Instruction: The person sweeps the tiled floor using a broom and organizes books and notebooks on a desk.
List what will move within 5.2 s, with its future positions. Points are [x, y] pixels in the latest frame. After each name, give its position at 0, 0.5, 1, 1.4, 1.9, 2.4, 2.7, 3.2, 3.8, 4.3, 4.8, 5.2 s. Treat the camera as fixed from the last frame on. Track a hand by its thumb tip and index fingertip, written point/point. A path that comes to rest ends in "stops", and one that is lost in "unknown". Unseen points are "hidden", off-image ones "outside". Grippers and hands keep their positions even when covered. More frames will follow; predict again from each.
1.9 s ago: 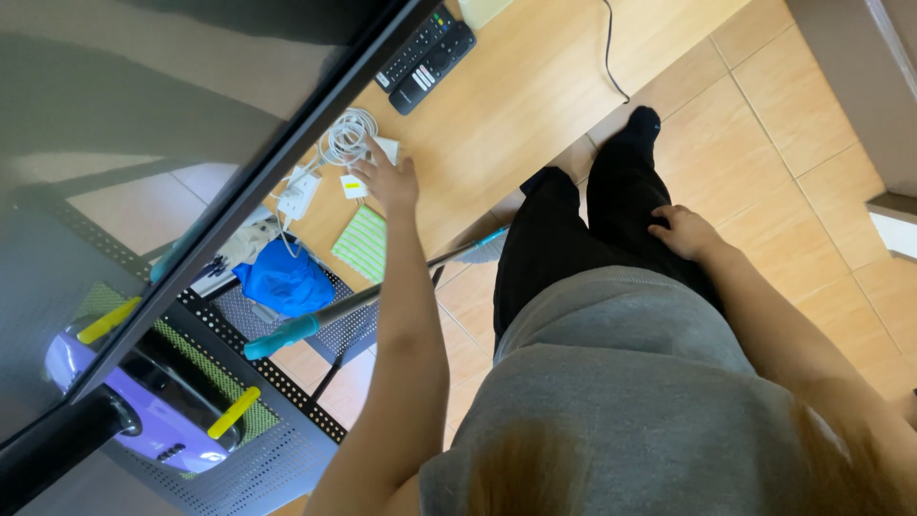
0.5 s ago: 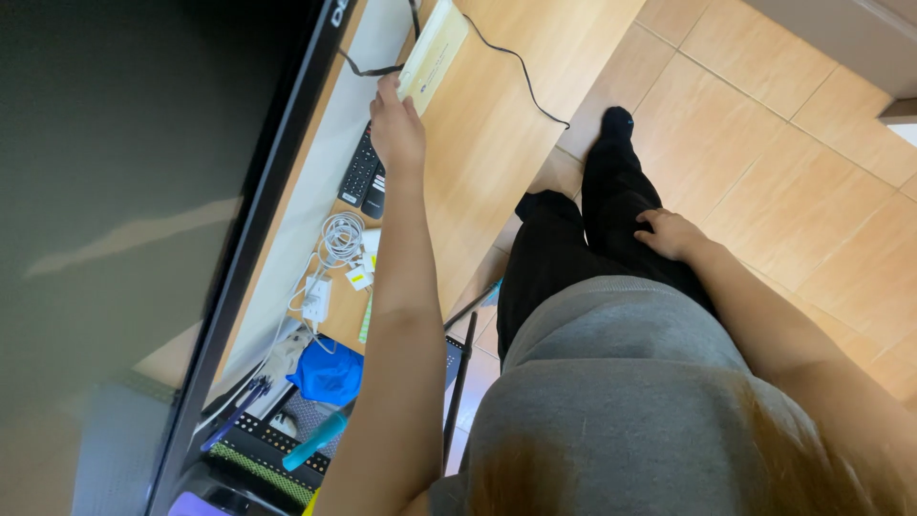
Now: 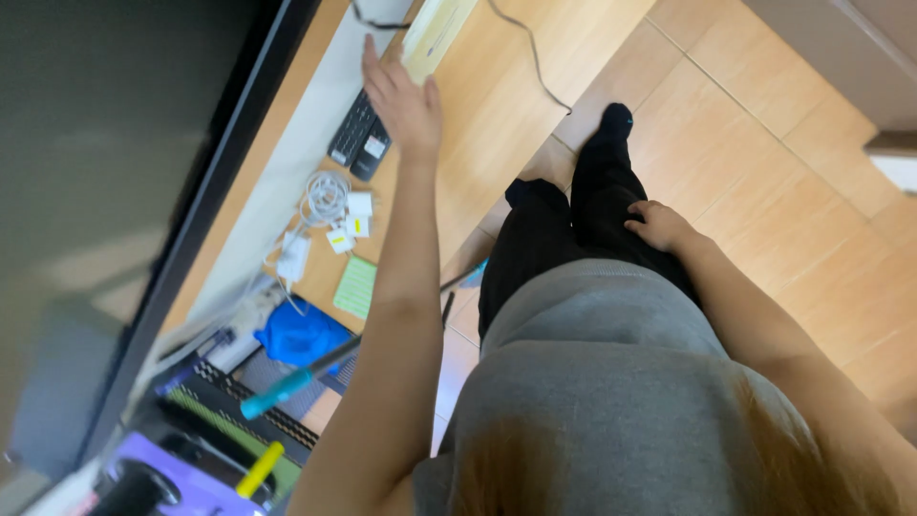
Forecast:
grey and teal broom: [348, 348] [348, 348] [372, 355] [412, 513] outside outside outside outside [911, 428] outside outside outside
left hand: [431, 83]/[399, 46] [462, 293]/[468, 296] [389, 295]/[394, 293] [498, 276]/[475, 268] [578, 347]/[577, 330] [695, 368]/[712, 357] [648, 342]/[658, 317] [736, 391]/[755, 377] [696, 256]/[720, 224] [766, 407]/[782, 396] [743, 399]/[748, 393] [795, 506]/[797, 503]
right hand: [628, 224]/[631, 208] [632, 186]/[634, 172] [570, 201]/[563, 186] [473, 447]/[429, 386] [681, 508]/[715, 495] outside [707, 460]/[733, 479] [790, 492]/[799, 510] [745, 348]/[766, 373] [838, 478]/[831, 507] outside outside

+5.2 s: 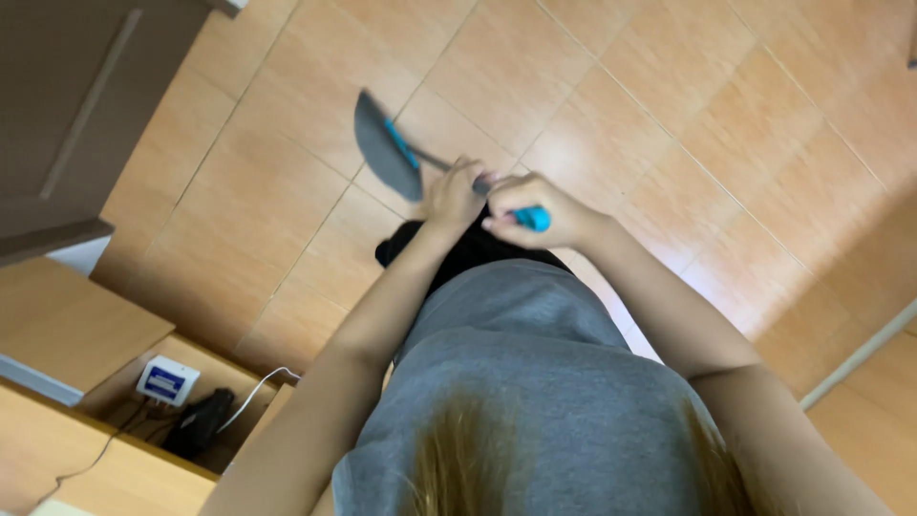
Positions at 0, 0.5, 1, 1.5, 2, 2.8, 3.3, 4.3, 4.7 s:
grey and teal broom: [477, 185] outside [704, 125] outside outside outside outside outside outside
left hand: [492, 182]/[492, 176] [728, 56]/[721, 56] [670, 176]/[673, 175] [753, 27]/[765, 18] [909, 73]/[903, 75] outside outside outside outside
right hand: [488, 233]/[523, 228] [773, 44]/[811, 68] [752, 72]/[744, 106] outside outside outside outside outside outside

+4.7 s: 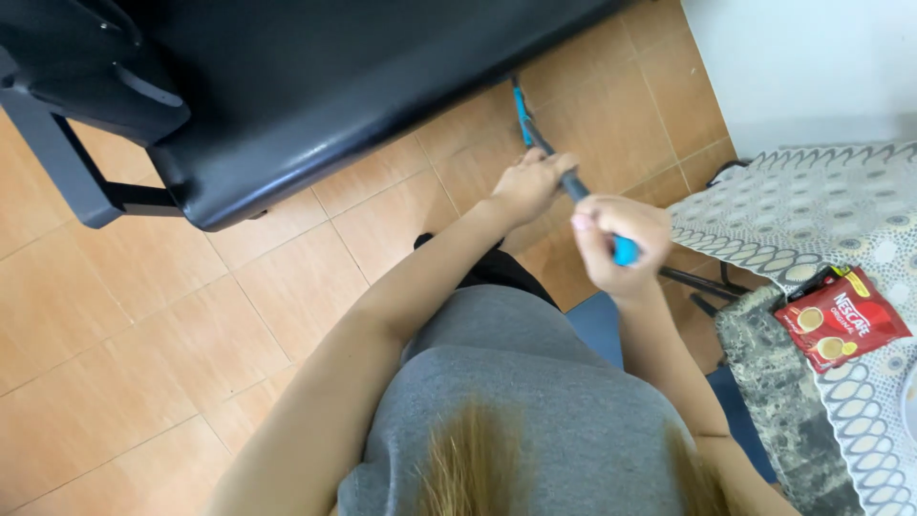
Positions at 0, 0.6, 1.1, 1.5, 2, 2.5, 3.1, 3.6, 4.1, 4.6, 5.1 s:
grey and teal broom: [565, 172] [433, 218] [581, 93] [706, 51] [683, 78] [547, 130] [696, 52] [589, 123] [693, 88] [754, 66] [398, 255]
left hand: [565, 182]/[570, 170] [437, 225]/[433, 207] [565, 110]/[565, 100] [685, 77]/[685, 65] [644, 113]/[637, 98] [529, 149]/[522, 140] [678, 81]/[678, 61] [573, 146]/[567, 132] [673, 111]/[676, 100] [738, 91]/[745, 69] [426, 233]/[419, 228]
right hand: [581, 210]/[605, 239] [480, 206]/[489, 216] [650, 76]/[645, 87] [792, 23]/[811, 52] [841, 65]/[851, 69] [596, 133]/[628, 124] [746, 51]/[775, 56] [689, 102]/[725, 110] [771, 75]/[811, 88] [858, 86]/[897, 83] [553, 410]/[576, 319]

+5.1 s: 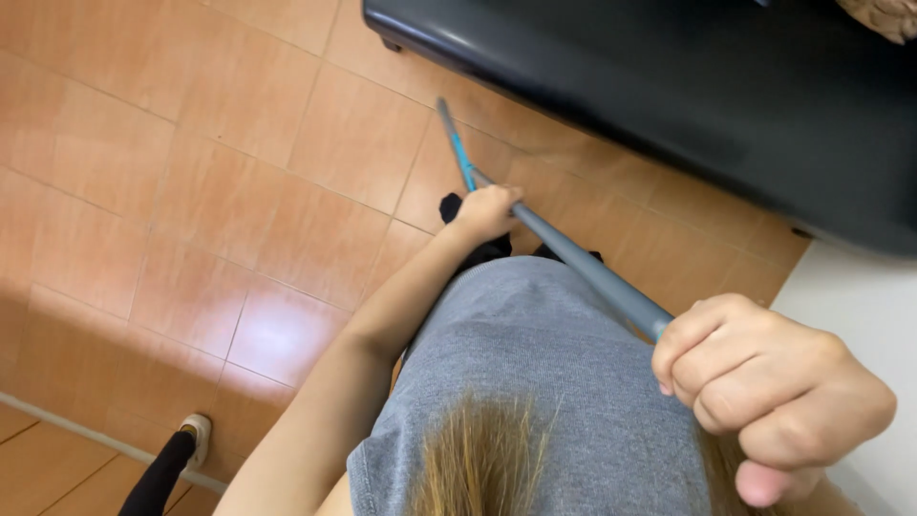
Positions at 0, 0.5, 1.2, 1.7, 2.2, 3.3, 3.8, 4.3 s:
grey and teal broom: [533, 222] [334, 152] outside outside outside outside [7, 25] outside
left hand: [519, 216]/[517, 208] [374, 159]/[364, 166] [212, 71]/[212, 92] [140, 4]/[143, 8] outside outside/[8, 164] [3, 103]/[17, 105] outside
right hand: [770, 493]/[765, 436] [347, 181]/[401, 175] outside outside outside [25, 74]/[22, 63] [68, 51]/[65, 38] outside

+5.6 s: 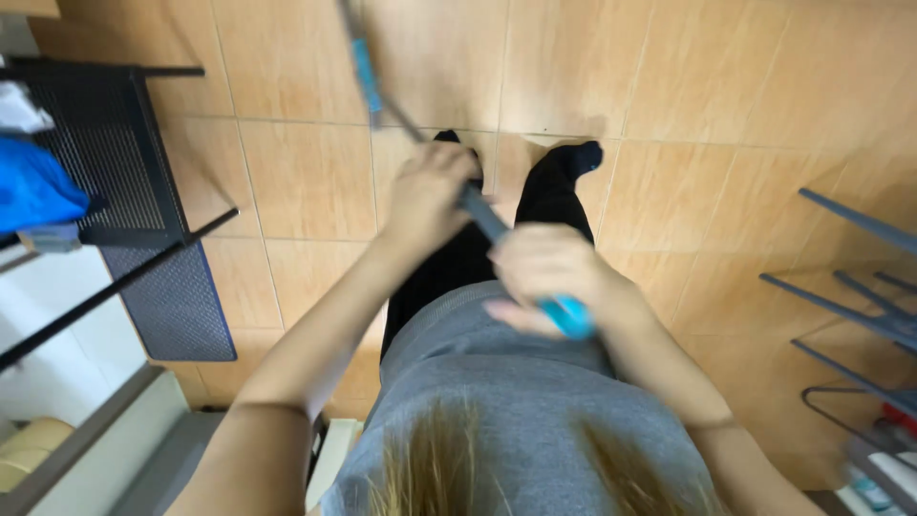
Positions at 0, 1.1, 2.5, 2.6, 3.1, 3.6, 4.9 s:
grey and teal broom: [470, 198] outside outside outside outside outside outside
left hand: [488, 200]/[472, 175] [908, 243]/[896, 220] outside outside outside outside outside
right hand: [488, 304]/[532, 302] outside outside outside outside outside outside

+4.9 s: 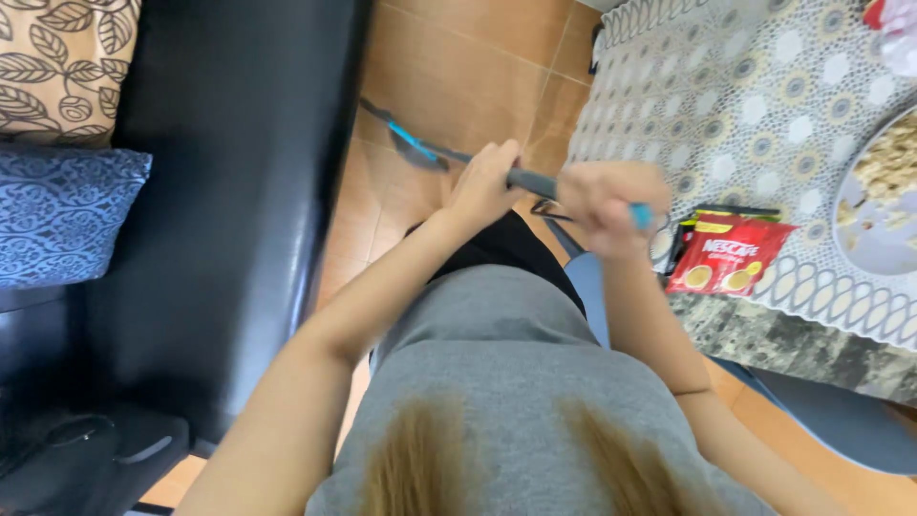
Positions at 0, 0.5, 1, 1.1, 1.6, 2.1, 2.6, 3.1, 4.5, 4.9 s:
grey and teal broom: [516, 176] [644, 88] outside outside outside outside outside outside outside outside
left hand: [531, 183]/[516, 169] [653, 123]/[656, 107] [650, 20]/outside [656, 6]/outside outside outside outside outside outside outside
right hand: [613, 213]/[609, 226] [699, 26]/[695, 66] outside outside outside outside outside outside outside outside

